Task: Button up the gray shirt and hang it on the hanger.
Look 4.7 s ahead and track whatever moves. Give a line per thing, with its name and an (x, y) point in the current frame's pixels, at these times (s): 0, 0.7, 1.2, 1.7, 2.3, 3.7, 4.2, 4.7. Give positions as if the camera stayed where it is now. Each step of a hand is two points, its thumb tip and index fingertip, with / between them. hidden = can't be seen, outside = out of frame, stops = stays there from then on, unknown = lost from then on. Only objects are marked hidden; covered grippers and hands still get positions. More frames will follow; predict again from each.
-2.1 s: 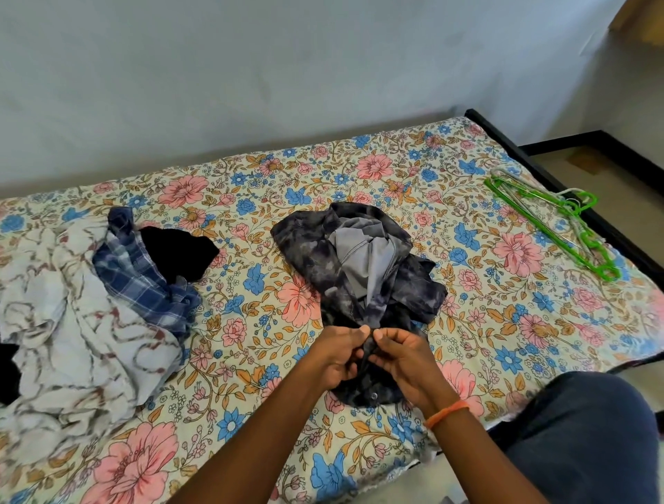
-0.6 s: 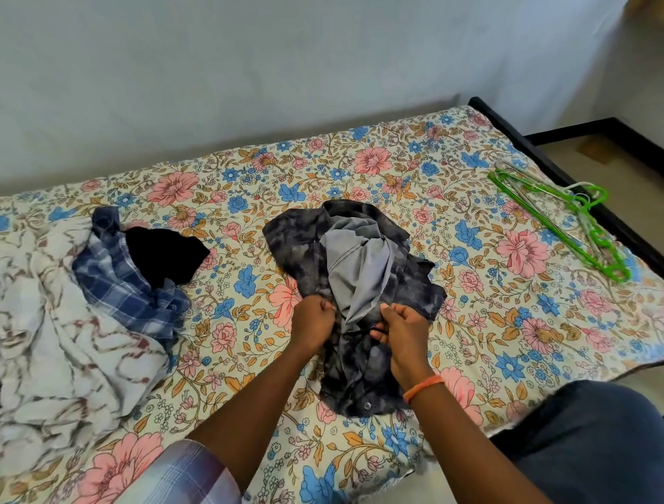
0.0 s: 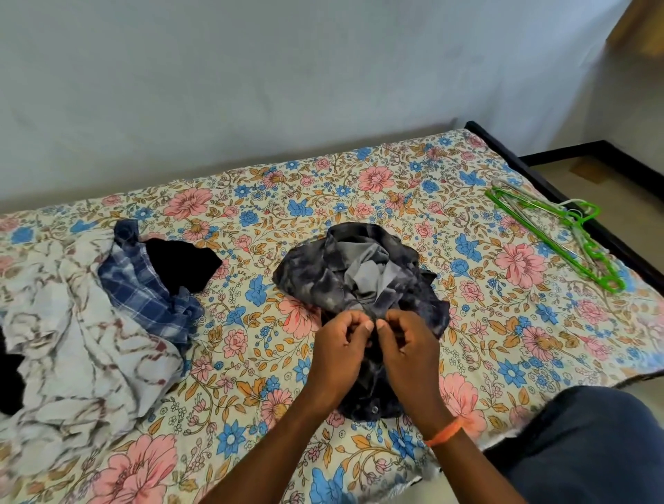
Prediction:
dark gray mottled shirt: (365, 301) (365, 300) (365, 302) (365, 302) (367, 307) (366, 312) stops
left hand: (368, 322)/(374, 327) (364, 316)/(374, 317) (372, 320)/(376, 320) (363, 316)/(372, 324) (363, 326)/(372, 333) (351, 315)/(347, 316) (321, 327)/(320, 334) (329, 331)/(326, 340)
right hand: (382, 321)/(382, 319) (381, 329)/(374, 320) (375, 330)/(376, 328) (368, 329)/(374, 320) (372, 334)/(372, 329) (386, 317)/(391, 310) (384, 320)/(385, 328) (385, 320)/(386, 327)

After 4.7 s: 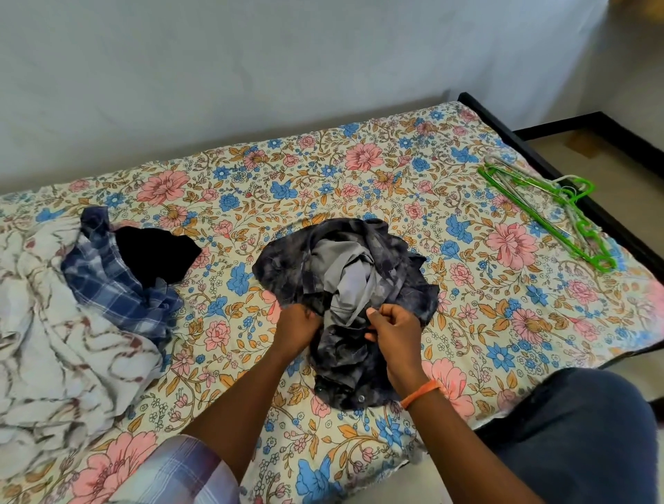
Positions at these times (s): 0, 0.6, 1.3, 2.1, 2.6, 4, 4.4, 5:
left hand: (314, 320)/(311, 330) (346, 292)/(349, 303) (349, 305)/(353, 313) (346, 307)/(355, 313) (353, 305)/(356, 312) (356, 304)/(361, 317) (360, 309)/(354, 325) (320, 253)/(313, 268)
right hand: (371, 309)/(373, 315) (358, 295)/(359, 297) (363, 314)/(360, 311) (351, 317)/(355, 321) (356, 318)/(358, 314) (364, 310)/(357, 308) (367, 315)/(360, 316) (378, 291)/(378, 256)

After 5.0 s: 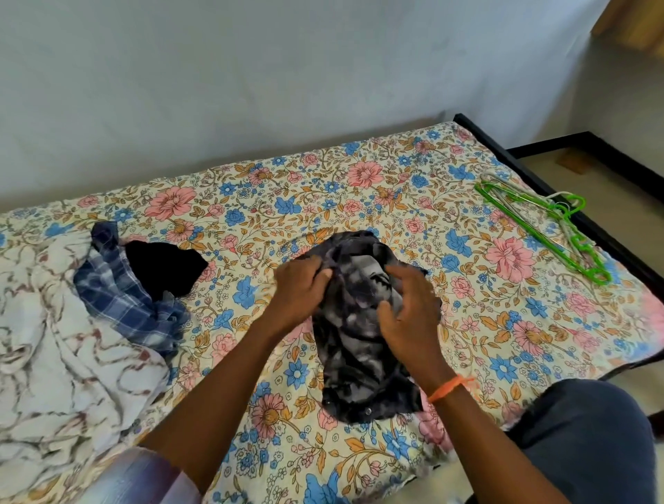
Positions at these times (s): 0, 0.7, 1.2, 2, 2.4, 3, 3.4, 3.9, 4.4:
dark gray mottled shirt: (358, 320) (368, 325) (358, 326) (337, 334) (374, 299) (375, 295) (365, 300) (362, 309) (366, 311)
left hand: (328, 266)/(320, 280) (304, 277)/(289, 271) (330, 266)/(325, 268) (289, 255)/(306, 263) (319, 292)/(285, 288) (308, 345)/(316, 316) (312, 336)/(312, 311) (300, 335)/(303, 330) (309, 352)/(315, 365)
right hand: (384, 303)/(384, 268) (439, 283)/(432, 277) (348, 281)/(342, 241) (310, 284)/(321, 262) (320, 310)/(320, 303) (318, 338)/(326, 319) (339, 320)/(337, 320) (332, 327)/(325, 331) (337, 340)/(329, 344)

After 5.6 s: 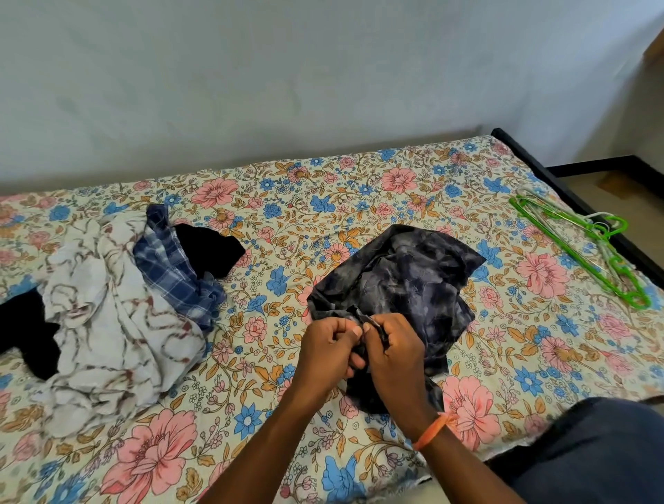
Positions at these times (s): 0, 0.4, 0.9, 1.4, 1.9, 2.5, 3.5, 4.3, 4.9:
left hand: (355, 325)/(363, 337) (351, 327)/(360, 340) (355, 328)/(363, 341) (352, 334)/(364, 337) (351, 330)/(360, 330) (356, 328)/(356, 330) (355, 324)/(362, 327) (363, 331)/(358, 309) (355, 327)/(357, 318)
right hand: (370, 323)/(367, 325) (364, 333)/(360, 334) (368, 333)/(361, 334) (359, 340)/(361, 342) (354, 340)/(355, 339) (355, 335)/(359, 325) (364, 334)/(368, 318) (364, 332)/(362, 329) (360, 339)/(365, 320)

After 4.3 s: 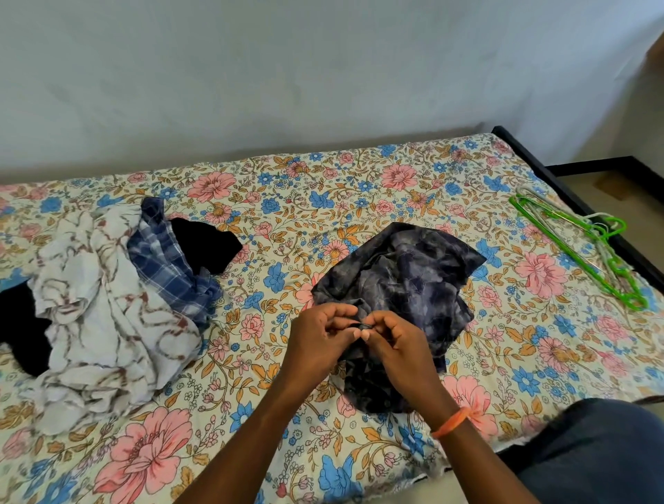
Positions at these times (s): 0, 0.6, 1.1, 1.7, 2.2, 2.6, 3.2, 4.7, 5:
left hand: (363, 330)/(357, 308) (355, 327)/(357, 317) (358, 327)/(356, 315) (360, 321)/(358, 308) (353, 322)/(353, 312) (355, 328)/(359, 314) (354, 329)/(357, 313) (353, 316)/(347, 296) (351, 322)/(339, 308)
right hand: (363, 331)/(362, 329) (360, 338)/(365, 320) (368, 333)/(375, 321) (369, 323)/(391, 306) (372, 323)/(385, 310) (364, 340)/(380, 328) (357, 338)/(364, 311) (360, 319)/(364, 319) (355, 324)/(369, 323)

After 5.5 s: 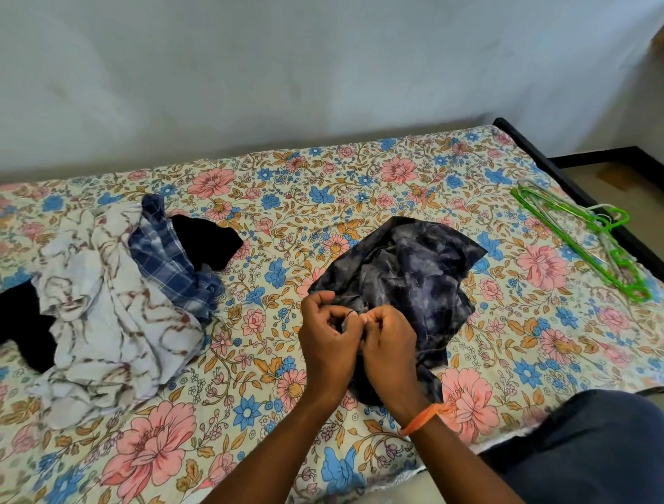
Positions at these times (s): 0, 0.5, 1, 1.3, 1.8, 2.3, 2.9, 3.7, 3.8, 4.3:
dark gray mottled shirt: (397, 295) (393, 300) (397, 305) (385, 314) (369, 313) (375, 306) (384, 311) (367, 287) stops
left hand: (354, 312)/(333, 297) (331, 348)/(337, 349) (346, 309)/(355, 289) (399, 287)/(366, 275) (332, 291)/(321, 250) (350, 243)/(335, 230) (381, 294)/(383, 308) (391, 304)/(391, 310) (389, 303)/(391, 307) (389, 313)/(385, 318)
right hand: (371, 313)/(366, 325) (383, 323)/(384, 330) (440, 301)/(442, 301) (393, 281)/(383, 273) (414, 331)/(434, 294) (432, 268)/(417, 291) (424, 300)/(413, 298) (400, 309)/(407, 309) (402, 310)/(406, 312) (398, 308)/(400, 316)

